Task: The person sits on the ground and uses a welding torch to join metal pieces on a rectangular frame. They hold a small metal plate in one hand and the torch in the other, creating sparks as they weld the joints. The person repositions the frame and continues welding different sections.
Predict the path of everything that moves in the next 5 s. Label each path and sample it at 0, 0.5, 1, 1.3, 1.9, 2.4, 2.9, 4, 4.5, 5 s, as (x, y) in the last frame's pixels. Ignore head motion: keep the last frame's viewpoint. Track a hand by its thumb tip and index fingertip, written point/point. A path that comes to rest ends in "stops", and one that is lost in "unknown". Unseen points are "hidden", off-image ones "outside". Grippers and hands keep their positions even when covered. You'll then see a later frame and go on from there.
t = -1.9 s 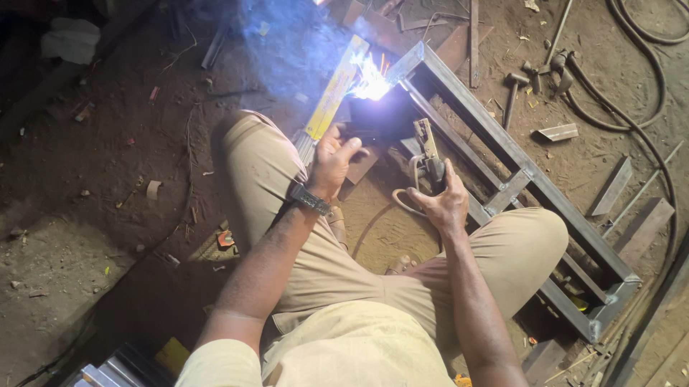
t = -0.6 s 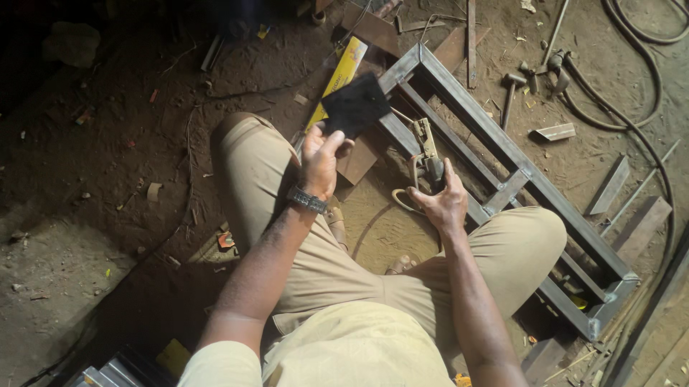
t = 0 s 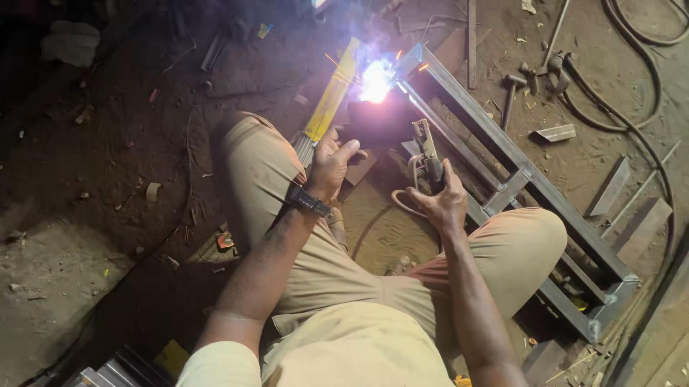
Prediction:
small dark rectangular plate: (377, 120) (347, 103) (363, 110) (377, 123) (336, 105) (379, 120) (379, 120) (350, 107) (366, 129) (326, 104)
left hand: (357, 141)/(358, 128) (336, 130)/(329, 120) (345, 136)/(342, 124) (359, 145)/(358, 129) (329, 132)/(320, 122) (357, 143)/(353, 127) (359, 142)/(360, 128) (333, 132)/(327, 120) (352, 143)/(348, 124) (320, 129)/(313, 124)
right hand: (409, 192)/(450, 159) (410, 189)/(451, 158) (410, 190)/(450, 159) (410, 189)/(444, 160) (411, 188)/(451, 158) (409, 187)/(445, 157) (410, 185)/(443, 155) (402, 187)/(439, 151) (401, 184)/(425, 161) (402, 186)/(440, 150)

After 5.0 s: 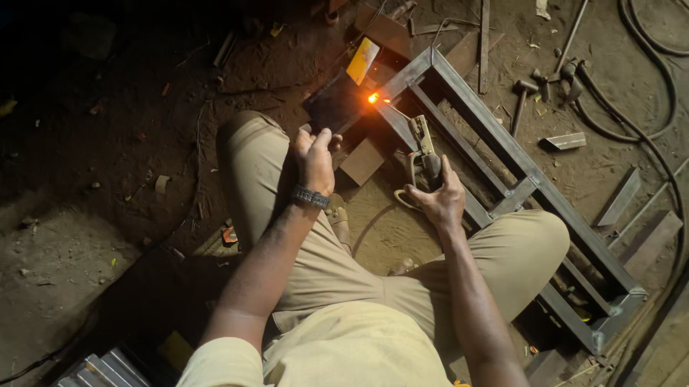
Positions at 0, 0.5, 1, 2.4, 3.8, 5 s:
small dark rectangular plate: (335, 105) (359, 108) (379, 120) (380, 124) (379, 121) (360, 107)
left hand: (328, 130)/(322, 124) (342, 133)/(336, 122) (355, 142)/(355, 132) (357, 140)/(355, 125) (356, 142)/(354, 129) (343, 135)/(337, 123)

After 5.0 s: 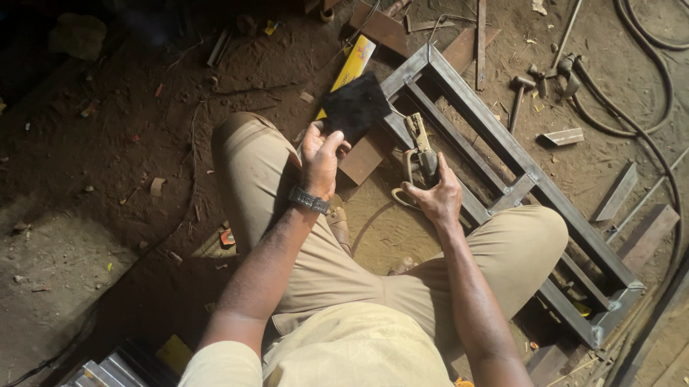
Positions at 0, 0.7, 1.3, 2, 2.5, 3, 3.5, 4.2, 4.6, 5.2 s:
welding torch (electrode holder): (424, 149) (441, 149) (505, 145) hidden hidden outside (521, 379) (522, 371) outside outside
small dark rectangular plate: (356, 105) (344, 103) (325, 101) (415, 179) (444, 213) (428, 184) (408, 171) (412, 163) stops
rectangular steel tube frame: (511, 195) (511, 195) (511, 195) (511, 195) (511, 195) (529, 241) (509, 226) (506, 214) (499, 211) (504, 207)
left hand: (340, 133)/(334, 121) (328, 129)/(324, 120) (310, 130)/(302, 118) (384, 186)/(386, 169) (441, 194)/(454, 192) (450, 223)/(457, 206) (423, 203)/(431, 191) (426, 198)/(435, 183) (422, 194)/(430, 179) (421, 193)/(430, 178)
right hand: (403, 186)/(443, 153) (417, 180)/(457, 153) (475, 171)/(489, 161) outside outside (507, 377)/(522, 371) outside (482, 351)/(500, 367) (520, 369)/outside (543, 383)/outside

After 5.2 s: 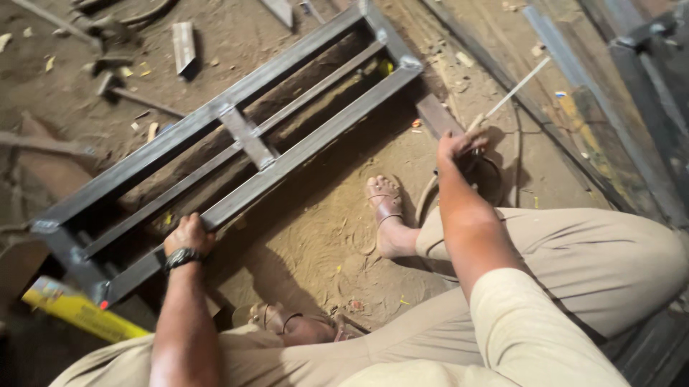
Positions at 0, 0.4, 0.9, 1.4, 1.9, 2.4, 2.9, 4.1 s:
welding torch (electrode holder): (463, 145) (455, 170) stops
small dark rectangular plate: (160, 257) (169, 252) (159, 252) (51, 213) (63, 187) (68, 186) (113, 200) (122, 194)
rectangular steel tube frame: (247, 137) (258, 134) (258, 135) (256, 122) (250, 108) (251, 134) (270, 150) (269, 147)
left hand: (212, 236)/(196, 223) (216, 230)/(204, 216) (212, 234)/(197, 220) (153, 197)/(144, 186) (106, 133)/(94, 115) (132, 158)/(113, 143) (176, 182)/(158, 169) (175, 177)/(162, 163)
right hand: (450, 129)/(490, 128) (346, 145)/(335, 120) (351, 141)/(343, 124) (351, 89)/(344, 68) (327, 107)/(322, 84) (326, 147)/(335, 125) (345, 164)/(346, 133) (362, 149)/(346, 136)

